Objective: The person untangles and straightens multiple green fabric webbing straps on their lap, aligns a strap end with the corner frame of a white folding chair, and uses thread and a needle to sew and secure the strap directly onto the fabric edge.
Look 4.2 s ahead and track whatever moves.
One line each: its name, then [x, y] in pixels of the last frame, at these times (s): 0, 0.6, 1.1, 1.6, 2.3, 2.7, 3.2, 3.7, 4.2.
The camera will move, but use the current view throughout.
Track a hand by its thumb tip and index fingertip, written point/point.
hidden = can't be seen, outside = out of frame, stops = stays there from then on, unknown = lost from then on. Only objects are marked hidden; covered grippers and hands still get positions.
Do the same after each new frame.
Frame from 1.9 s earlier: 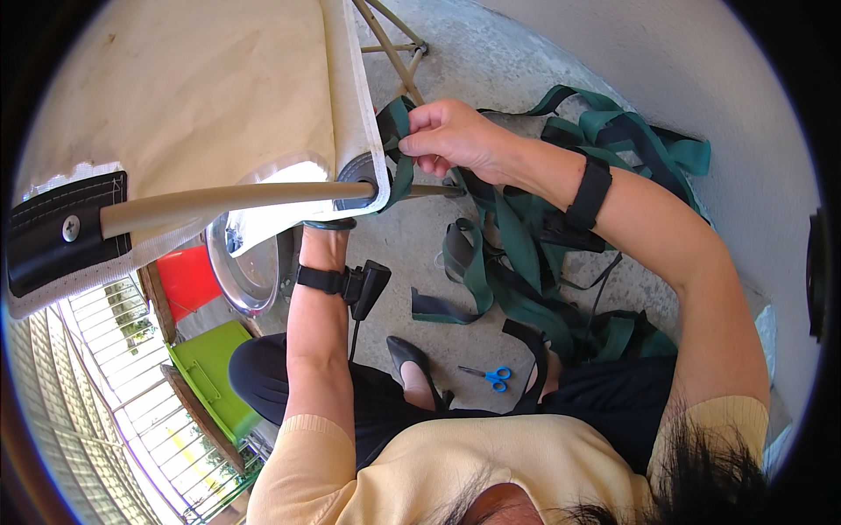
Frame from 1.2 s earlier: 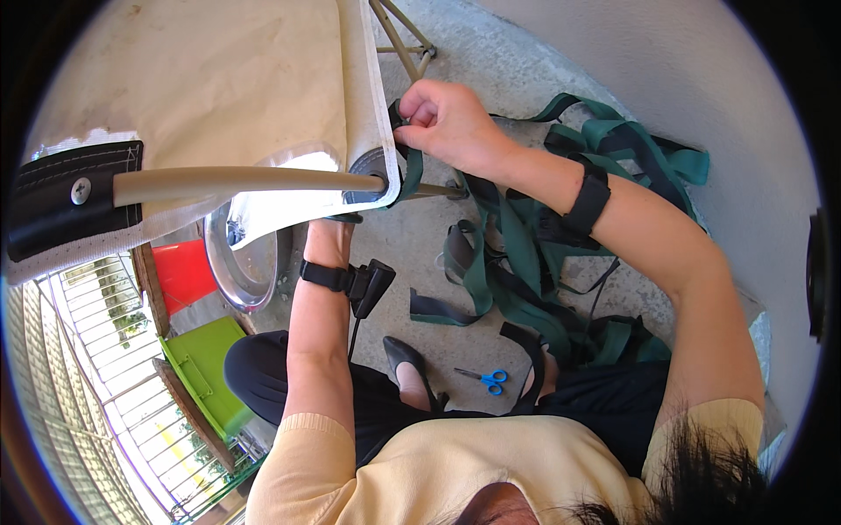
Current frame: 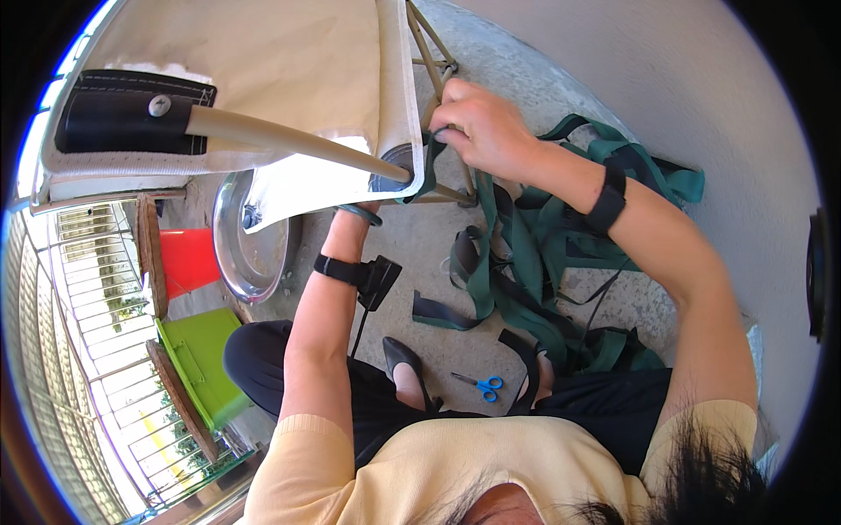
green webbing strap: [430, 160] [434, 213] [432, 195] [430, 215] [422, 238] [410, 233] [401, 252] [387, 242] [379, 254]
left hand: [356, 144]/[355, 133] [422, 210]/[421, 203] [432, 196]/[444, 198] [442, 232]/[446, 244] [383, 192]/[383, 195] [385, 201]/[396, 215] [377, 204]/[371, 207] [360, 189]/[360, 185] [358, 213]/[360, 212]
right hand: [444, 135]/[440, 128] [444, 201]/[447, 197] [451, 204]/[459, 198] [453, 181]/[461, 177] [434, 144]/[434, 142] [441, 139]/[445, 146] [441, 139]/[433, 130] [412, 96]/[399, 96] [436, 119]/[433, 126]

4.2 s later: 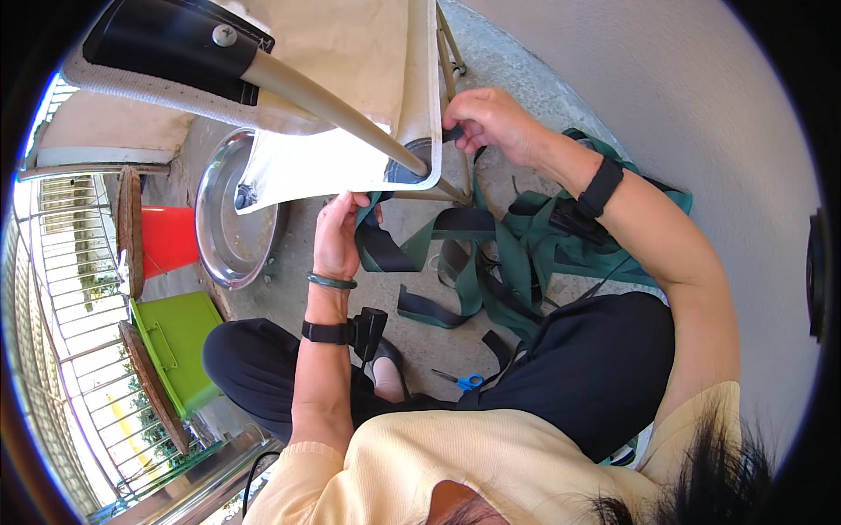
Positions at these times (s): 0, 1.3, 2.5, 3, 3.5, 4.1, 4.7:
green webbing strap: [381, 244] [412, 245] [466, 216] [487, 225] [492, 225] [497, 237] [494, 236]
left hand: [362, 201]/[364, 201] [392, 214]/[387, 215] [455, 198]/[452, 216] [470, 195]/[469, 215] [472, 202]/[481, 206] [452, 199]/[468, 183] [451, 185]/[467, 168]
right hand: [452, 117]/[448, 124] [465, 151]/[467, 148] [456, 183]/[456, 179] [467, 181]/[461, 177] [468, 194]/[462, 184] [466, 188]/[465, 186] [465, 187]/[467, 186]

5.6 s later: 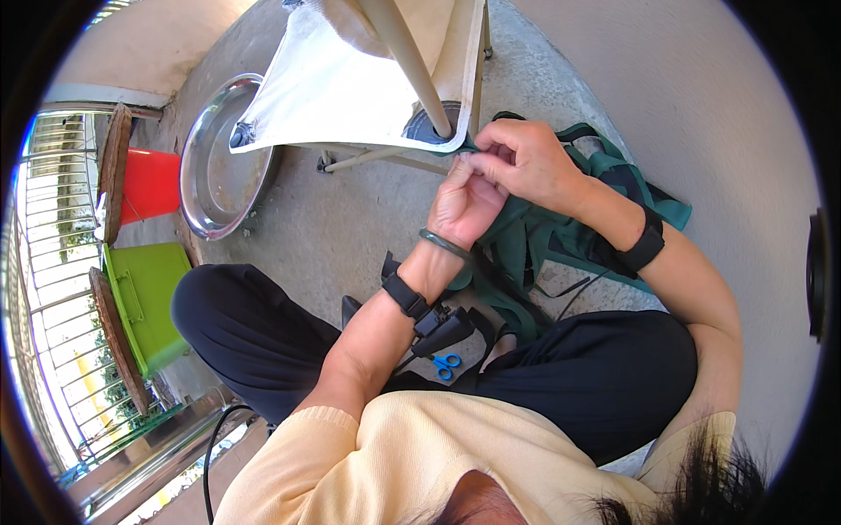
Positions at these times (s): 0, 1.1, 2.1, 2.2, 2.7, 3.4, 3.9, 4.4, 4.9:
green webbing strap: [499, 213] [493, 176] [494, 159] [488, 163] [493, 184] [481, 182] [487, 171] [492, 169] [497, 170]
left hand: [470, 149]/[477, 142] [481, 148]/[488, 136] [297, 229]/[306, 200] [392, 179]/[411, 149] [464, 157]/[481, 138] [434, 181]/[450, 171] [458, 171]/[465, 163] [469, 147]/[494, 132] [477, 149]/[488, 137]
right hand: [484, 157]/[486, 151] [489, 145]/[498, 144] [487, 137]/[502, 134] [481, 140]/[492, 134] [476, 149]/[483, 147] [480, 154]/[492, 155] [484, 152]/[495, 150] stops

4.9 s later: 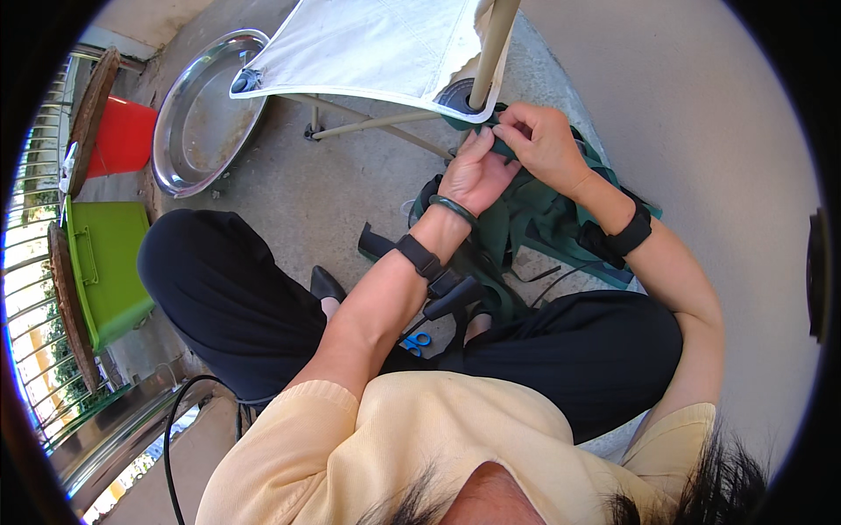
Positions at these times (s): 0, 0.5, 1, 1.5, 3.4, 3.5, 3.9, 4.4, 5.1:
green webbing strap: [502, 147] [498, 145] [498, 142] [501, 145] [497, 146] [497, 146] [497, 147] [513, 150] [524, 151]
left hand: [486, 125]/[496, 117] [486, 125]/[497, 116] [485, 125]/[502, 116] [481, 126]/[497, 117] [485, 128]/[494, 119] [485, 128]/[493, 120] [489, 129]/[497, 117] [499, 129]/[509, 124] [514, 130]/[517, 123]
right hand: [501, 128]/[507, 130] [500, 132]/[506, 131] [503, 137]/[508, 131] [503, 121]/[500, 119] [509, 138]/[511, 129] [510, 138]/[511, 129] [506, 136]/[513, 135] [524, 143]/[527, 140] [467, 213]/[456, 203]

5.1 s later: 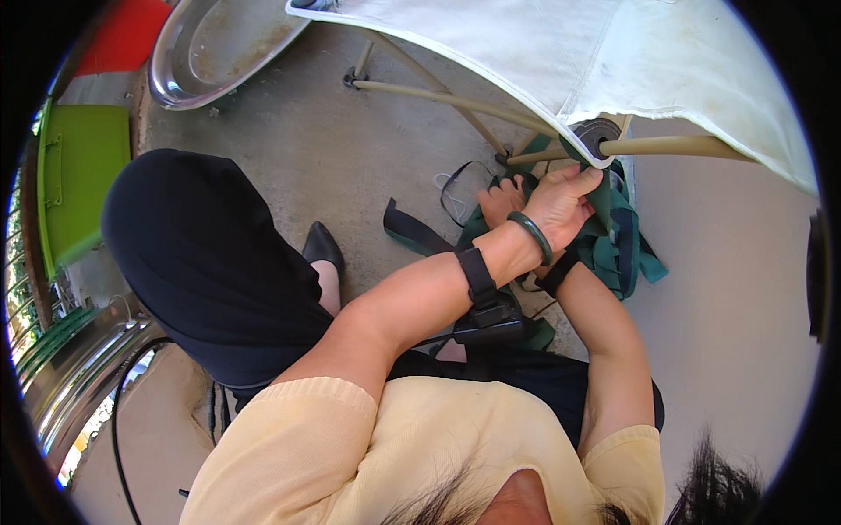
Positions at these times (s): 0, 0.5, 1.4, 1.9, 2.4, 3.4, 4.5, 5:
green webbing strap: [598, 194] [601, 199] [596, 199] [587, 191] [577, 182] [563, 199] [540, 192] [545, 193]
white thread: [449, 194] [449, 194] [452, 201] [570, 256] [632, 215] [680, 157] [673, 216] [679, 245]
left hand: [598, 171]/[601, 163] [601, 172]/[606, 165] [596, 171]/[603, 165] [582, 159]/[581, 157] [579, 154]/[584, 150] [578, 158]/[582, 159] [568, 156]/[579, 163] [571, 154]/[581, 161]
right hand: [495, 211]/[487, 196] [465, 242]/[460, 237] [452, 177]/[455, 171] [609, 251]/[600, 240] [667, 187]/[659, 176] unknown

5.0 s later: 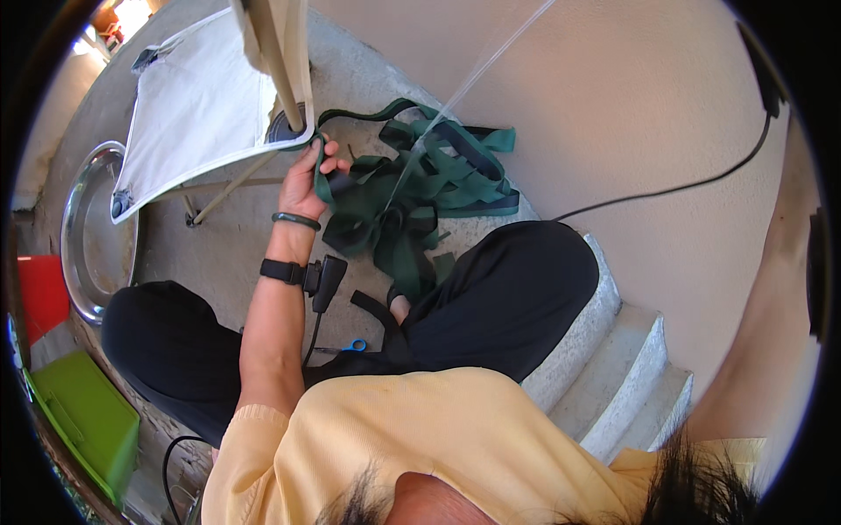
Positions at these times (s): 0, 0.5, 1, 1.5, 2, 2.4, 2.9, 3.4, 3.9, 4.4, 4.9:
white thread: [482, 100] [500, 118] [440, 186] [450, 167] [439, 164] [447, 185] [457, 176] [403, 133] [373, 168] [412, 121] [434, 150]

